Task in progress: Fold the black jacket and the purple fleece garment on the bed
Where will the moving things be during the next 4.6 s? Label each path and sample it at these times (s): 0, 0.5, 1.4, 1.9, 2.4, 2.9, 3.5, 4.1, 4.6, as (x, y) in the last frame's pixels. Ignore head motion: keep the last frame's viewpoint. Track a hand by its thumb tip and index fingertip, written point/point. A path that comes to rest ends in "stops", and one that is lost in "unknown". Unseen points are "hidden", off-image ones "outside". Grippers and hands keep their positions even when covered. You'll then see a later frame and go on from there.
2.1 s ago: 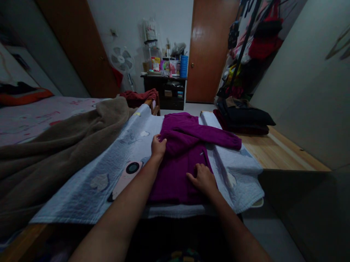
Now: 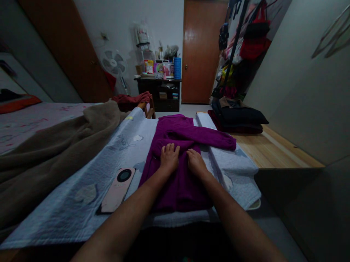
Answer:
left hand: (177, 155)/(179, 148) (172, 144)/(174, 139) (188, 177)/(190, 167) (183, 177)/(190, 174) (185, 183)/(187, 176) (185, 185)/(187, 175) (184, 185)/(186, 176) (186, 194)/(187, 179) (183, 194)/(186, 181)
right hand: (189, 156)/(185, 154) (183, 153)/(184, 151) (196, 159)/(193, 151) (190, 164)/(191, 154) (188, 172)/(191, 160) (191, 186)/(195, 173) (185, 162)/(187, 154) (187, 174)/(189, 162) (191, 186)/(191, 172)

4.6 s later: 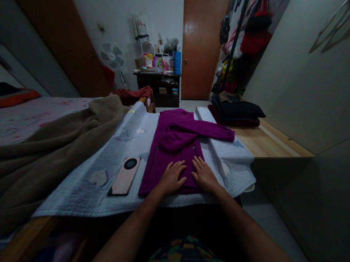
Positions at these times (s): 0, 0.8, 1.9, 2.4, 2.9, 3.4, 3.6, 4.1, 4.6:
left hand: (185, 179)/(187, 168) (170, 194)/(173, 174) (171, 146)/(168, 139) (184, 173)/(192, 168) (180, 172)/(187, 164) (186, 169)/(188, 161) (186, 173)/(187, 162) (186, 156)/(186, 157) (190, 163)/(187, 151)
right hand: (192, 173)/(192, 161) (177, 173)/(176, 164) (182, 174)/(179, 169) (198, 161)/(199, 154) (198, 163)/(195, 156) (191, 161)/(187, 152) (188, 167)/(186, 157) (193, 161)/(190, 156) (193, 160)/(189, 151)

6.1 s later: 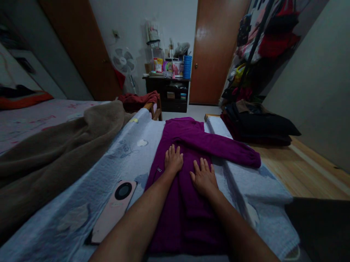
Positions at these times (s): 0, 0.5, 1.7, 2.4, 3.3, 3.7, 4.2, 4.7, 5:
purple fleece garment: (185, 164) (185, 164) (184, 157) (184, 156) (186, 157) (186, 157) (186, 154) (184, 156) (184, 158)
left hand: (182, 154)/(178, 147) (180, 154)/(176, 146) (175, 133)/(176, 129) (179, 131)/(176, 125) (182, 133)/(179, 127) (183, 132)/(180, 126) (183, 132)/(180, 126) (178, 123)/(180, 128) (177, 130)/(176, 130)
right hand: (191, 173)/(195, 161) (183, 145)/(183, 144) (184, 140)/(185, 136) (184, 141)/(190, 136) (199, 138)/(205, 133) (219, 140)/(223, 140) (209, 136)/(210, 138) (177, 159)/(173, 156) (167, 175)/(159, 165)

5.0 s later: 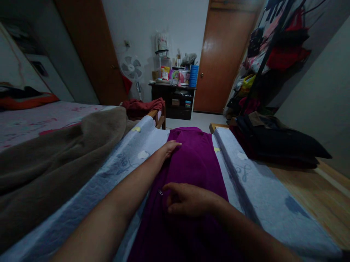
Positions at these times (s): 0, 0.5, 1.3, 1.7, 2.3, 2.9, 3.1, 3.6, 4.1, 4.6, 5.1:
purple fleece garment: (191, 180) (189, 188) (189, 182) (190, 176) (190, 177) (190, 177) (190, 177) (189, 183) (192, 189) (193, 199) (193, 199)
left hand: (184, 143)/(182, 143) (177, 175)/(171, 160) (178, 147)/(180, 142) (180, 140)/(183, 136) (181, 142)/(182, 136) (186, 144)/(184, 139) (189, 148)/(188, 143) (191, 159)/(189, 150) (187, 209)/(188, 188) (171, 248)/(168, 219) (171, 249)/(173, 222)

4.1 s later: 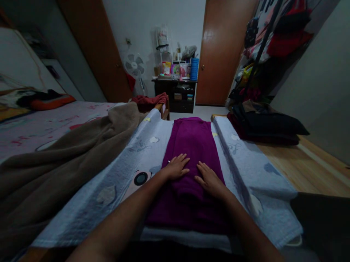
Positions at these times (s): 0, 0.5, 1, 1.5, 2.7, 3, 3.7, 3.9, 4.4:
left hand: (189, 171)/(190, 159) (179, 186)/(176, 175) (179, 189)/(180, 176) (191, 195)/(193, 185) (192, 195)/(193, 183) (197, 184)/(195, 176) (200, 186)/(197, 168) (200, 186)/(197, 169) (200, 186)/(194, 168)
right hand: (195, 177)/(196, 165) (195, 189)/(193, 177) (195, 188)/(193, 176) (198, 195)/(196, 185) (200, 178)/(201, 167) (201, 163)/(205, 154) (203, 144)/(202, 140) (201, 146)/(201, 140) (188, 147)/(191, 139)

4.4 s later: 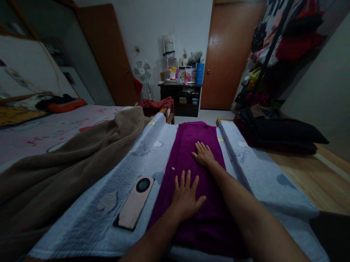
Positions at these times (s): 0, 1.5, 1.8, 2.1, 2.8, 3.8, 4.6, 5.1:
purple fleece garment: (196, 171) (197, 162) (197, 160) (197, 159) (197, 158) (197, 161) (195, 165) (196, 166)
left hand: (205, 197)/(198, 176) (189, 136)/(184, 132) (186, 133)/(185, 129) (192, 133)/(192, 131) (194, 132)/(192, 128) (196, 135)/(190, 129) (191, 152)/(192, 144) (191, 151)/(192, 143)

